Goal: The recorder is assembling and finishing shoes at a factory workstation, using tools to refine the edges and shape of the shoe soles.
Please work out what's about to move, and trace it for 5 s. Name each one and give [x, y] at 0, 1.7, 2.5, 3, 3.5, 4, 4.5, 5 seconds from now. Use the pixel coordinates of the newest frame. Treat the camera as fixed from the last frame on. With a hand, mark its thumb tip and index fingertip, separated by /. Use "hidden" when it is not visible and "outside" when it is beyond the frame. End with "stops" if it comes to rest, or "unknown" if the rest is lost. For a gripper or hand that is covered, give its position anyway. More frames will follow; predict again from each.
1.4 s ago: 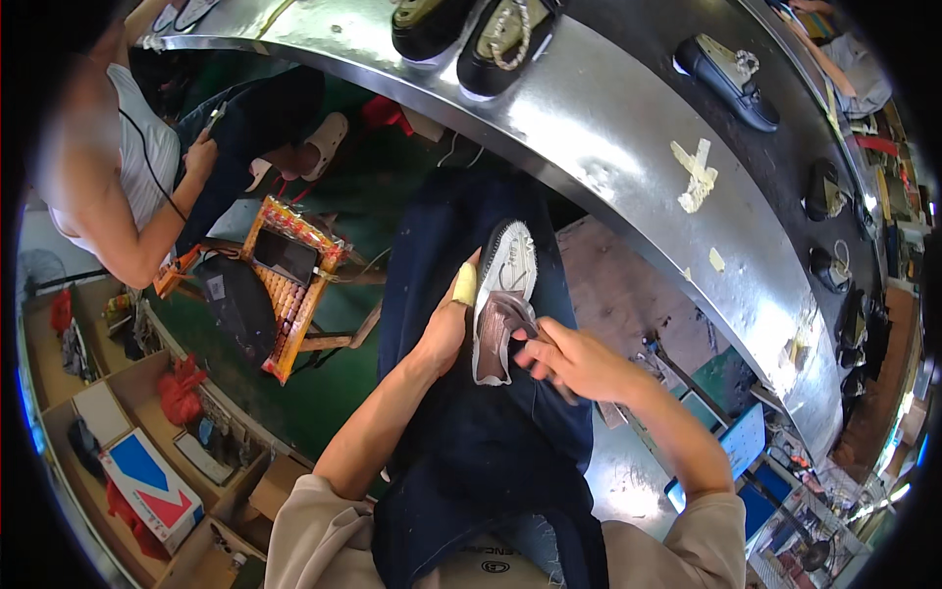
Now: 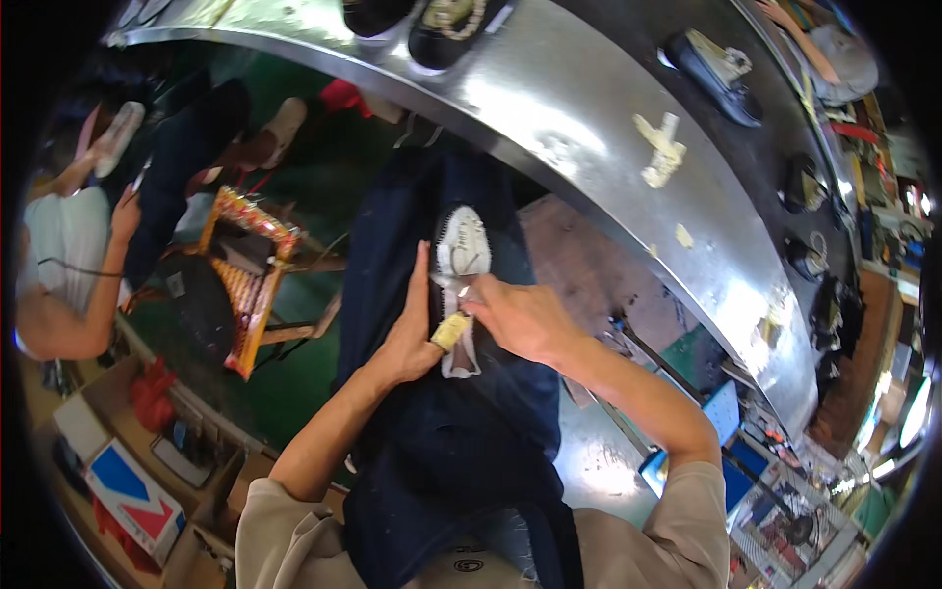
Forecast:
metal lasting pliers: [471, 294] [638, 151] [653, 163] [653, 163] [653, 163] [627, 140] [510, 240] [516, 235]
black loafer on last: [461, 290] [419, 331] [674, 9] [694, 29] stops
black loafer on last: [456, 27] [456, 27] [456, 27] [474, 21] [467, 206] [459, 273] [450, 299] [430, 303]
black loafer on last: [377, 13] [377, 13] [377, 13] [388, 6] outside stops
left hand: [465, 322]/[421, 246] [400, 278]/[394, 237] [339, 128]/[309, 89] [387, 68]/[341, 25] [392, 189]/[445, 182] [430, 216]/[440, 191] [460, 267]/[453, 219] [427, 257]/[421, 220]
right hand: [473, 309]/[485, 291] [624, 175]/[637, 169] [648, 52]/[683, 43] [419, 84]/[524, 14] [473, 307]/[503, 227] [639, 173]/[656, 142] [479, 266]/[502, 244] [481, 277]/[484, 268]

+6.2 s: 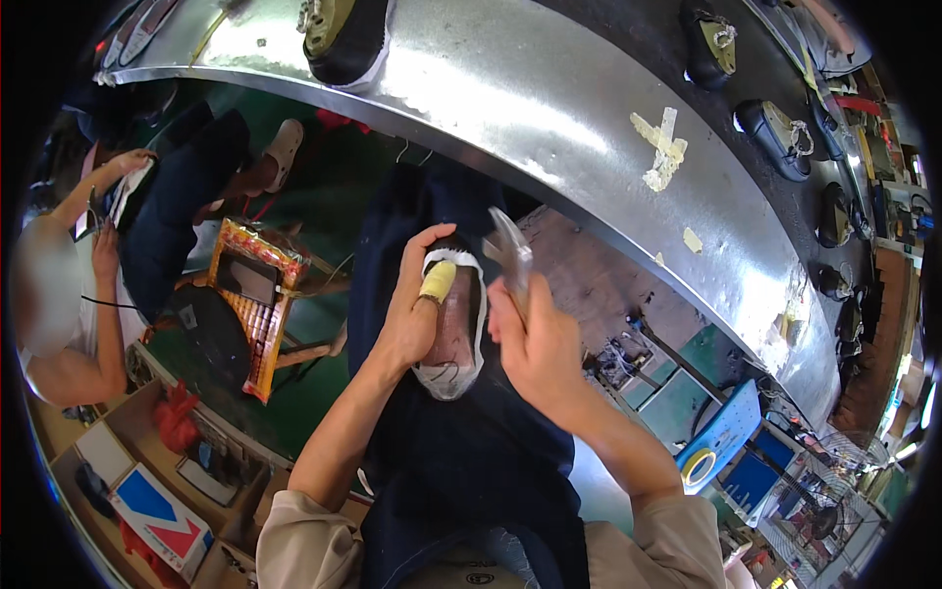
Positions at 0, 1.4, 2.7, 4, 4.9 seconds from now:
metal lasting pliers: [515, 265] [469, 361] [489, 358] [510, 268] [517, 339]
black loafer on last: [450, 317] [461, 306] [473, 310] [434, 368] [483, 314]
left hand: [440, 277]/[445, 237] [433, 309]/[474, 317] [467, 372]/[432, 311] [408, 407]/[416, 344] [439, 287]/[454, 269]
right hand: [489, 301]/[500, 299] [465, 382]/[480, 377] [502, 372]/[520, 357] [507, 284]/[510, 296] [520, 357]/[523, 350]

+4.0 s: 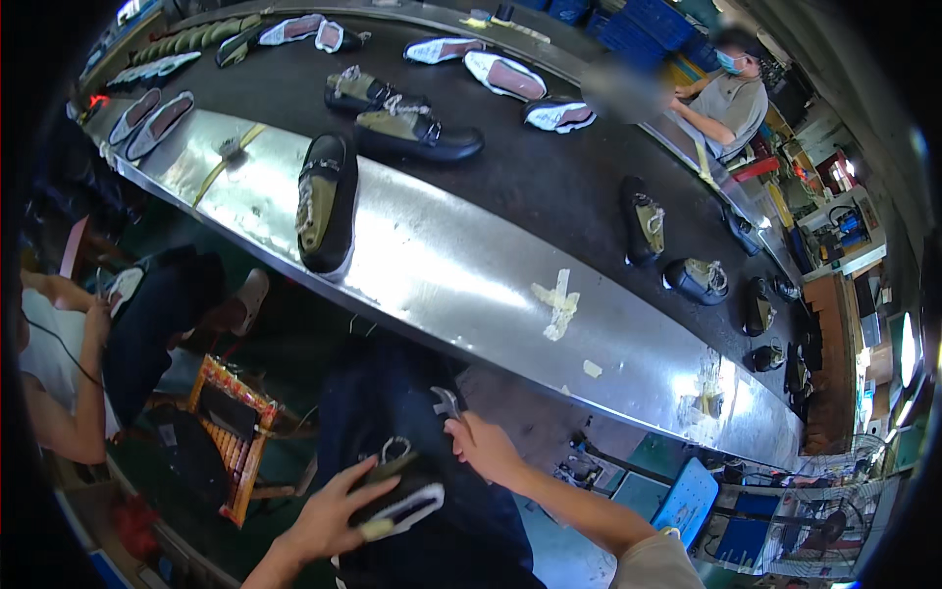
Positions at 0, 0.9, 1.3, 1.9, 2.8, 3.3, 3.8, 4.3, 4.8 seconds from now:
metal lasting pliers: [450, 411] [463, 468] [458, 468] [463, 467] [457, 455] [433, 454] [443, 420] [557, 324] [557, 324]
black loafer on last: [395, 496] [429, 455] [429, 458] [420, 451] [424, 449] [423, 443] [427, 452] [381, 438] [645, 243]
left hand: [374, 530]/[377, 477] [392, 430]/[404, 416] [402, 452]/[396, 423] [424, 469]/[381, 420] [395, 437]/[393, 406] [395, 437]/[389, 411] [446, 446]/[403, 405] [327, 404]/[394, 380] [339, 261]/[284, 229]
right hand: [450, 424]/[454, 435] [468, 482]/[470, 477] [470, 479]/[474, 469] [461, 486]/[474, 480] [454, 455]/[466, 466] [438, 474]/[448, 467] [456, 430]/[461, 419] [506, 416]/[498, 405] [658, 261]/[659, 259]

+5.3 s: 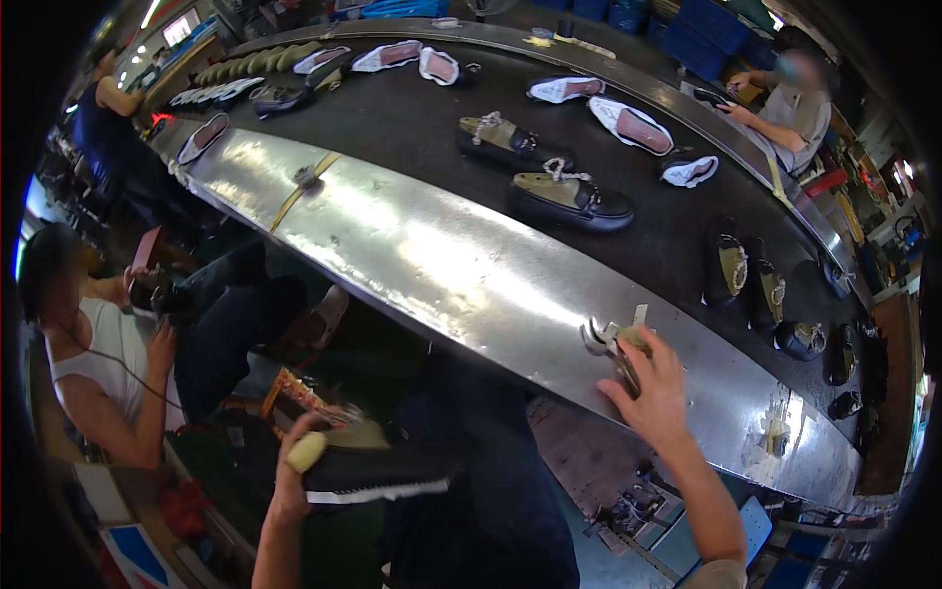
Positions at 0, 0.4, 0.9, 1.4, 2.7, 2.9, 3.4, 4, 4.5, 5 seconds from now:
metal lasting pliers: [615, 350] [607, 377] [504, 413] [508, 406] [501, 482] [507, 521] [533, 506] [569, 485] [519, 500] [501, 495]
black loafer on last: [375, 468] [457, 466] [481, 473] [478, 472] [474, 482] [477, 491] [482, 549] [501, 497] [498, 491] [484, 484]
left hand: [318, 433]/[338, 417] [447, 412]/[443, 392] [461, 439]/[472, 401] [467, 457]/[470, 405] [472, 472]/[476, 442] [465, 504]/[479, 449] [488, 489]/[497, 493] [451, 490]/[460, 462] [468, 469]/[476, 443] [475, 499]/[454, 452]
right hand: [628, 366]/[637, 335] [588, 401]/[582, 397] [493, 427]/[503, 417] [502, 424]/[505, 414] [491, 505]/[502, 501] [497, 541]/[509, 531] outside/[517, 579] [528, 515]/[537, 488] [522, 517]/[537, 513] [494, 509]/[508, 507]

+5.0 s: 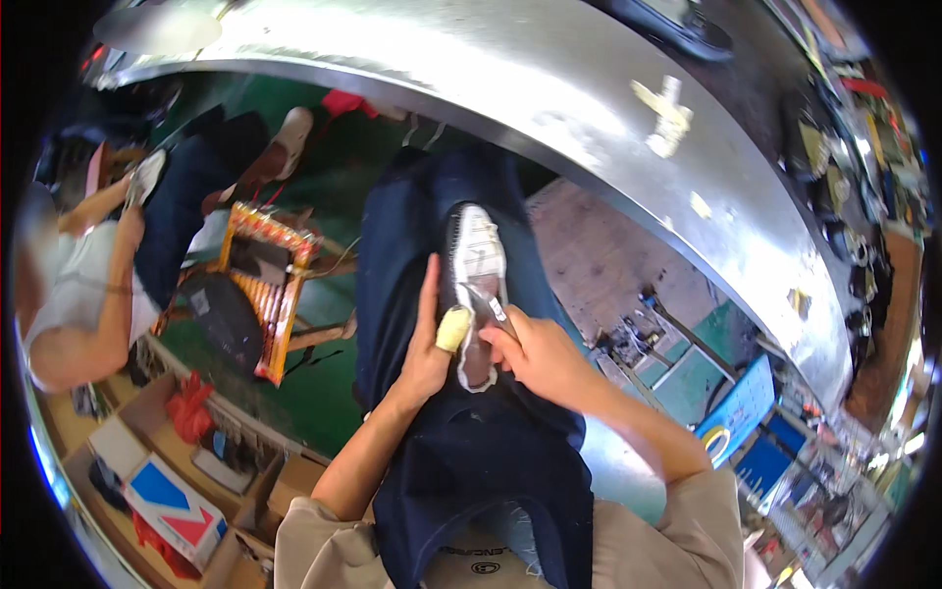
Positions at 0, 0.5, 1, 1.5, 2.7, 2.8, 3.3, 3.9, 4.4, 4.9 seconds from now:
metal lasting pliers: [496, 312] [513, 311] [497, 294] [490, 262] [551, 255] [552, 258] [515, 301] [502, 330] [474, 327] [493, 345]
black loafer on last: [474, 297] [488, 300] [481, 304] [481, 300] [450, 274] [454, 265] [472, 292] [493, 291] [468, 283] [470, 279]
left hand: [464, 318]/[436, 259] [498, 351]/[443, 261] [452, 285]/[453, 253] [504, 307]/[466, 251] [393, 259]/[456, 260] [379, 244]/[446, 241] [458, 254]/[447, 205] [448, 308]/[453, 283] [434, 304]/[469, 295] [472, 294]/[488, 298]
right hand: [488, 331]/[505, 327] [510, 332]/[525, 317] [495, 313]/[505, 329] [497, 286]/[513, 268] [542, 266]/[544, 278] [543, 270]/[545, 278] [538, 317]/[536, 306] [524, 345]/[536, 329] [492, 347]/[509, 336] [502, 362]/[520, 352]

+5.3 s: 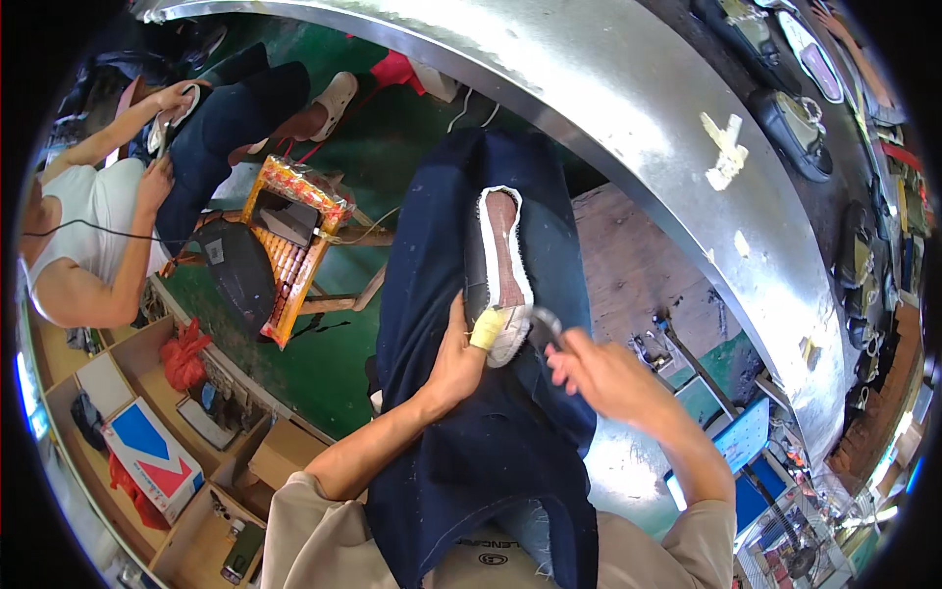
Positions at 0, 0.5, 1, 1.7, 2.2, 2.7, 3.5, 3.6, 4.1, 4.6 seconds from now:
metal lasting pliers: [553, 336] [542, 284] [544, 255] [691, 157] stops
black loafer on last: [500, 275] [513, 283] [512, 282] [611, 274] [864, 218] [857, 182] hidden hidden hidden hidden
black loafer with white lining: [812, 56] [812, 56] [812, 56] [812, 56] [812, 56] [826, 77] outside [601, 6] outside [518, 3]
black loafer with white lining: hidden hidden [785, 20] [785, 20] [785, 20] [785, 20] [785, 20] [785, 20] [819, 103] [795, 73]
left hand: [489, 324]/[465, 292] [503, 277]/[493, 217] [517, 282]/[502, 207] [558, 306]/[600, 217] [559, 78]/[575, 6] [531, 80]/[544, 34] [551, 81]/[508, 10] [561, 78]/[532, 12] [573, 58]/outside [451, 82]/[438, 19]
right hand: [551, 357]/[565, 352] [538, 313]/[559, 314] [544, 270]/[562, 267] [644, 271]/[602, 248] [864, 224]/[849, 223] [791, 69]/[803, 49] outside [783, 44]/[793, 30] [808, 112]/[817, 87] [859, 108]/[831, 69]

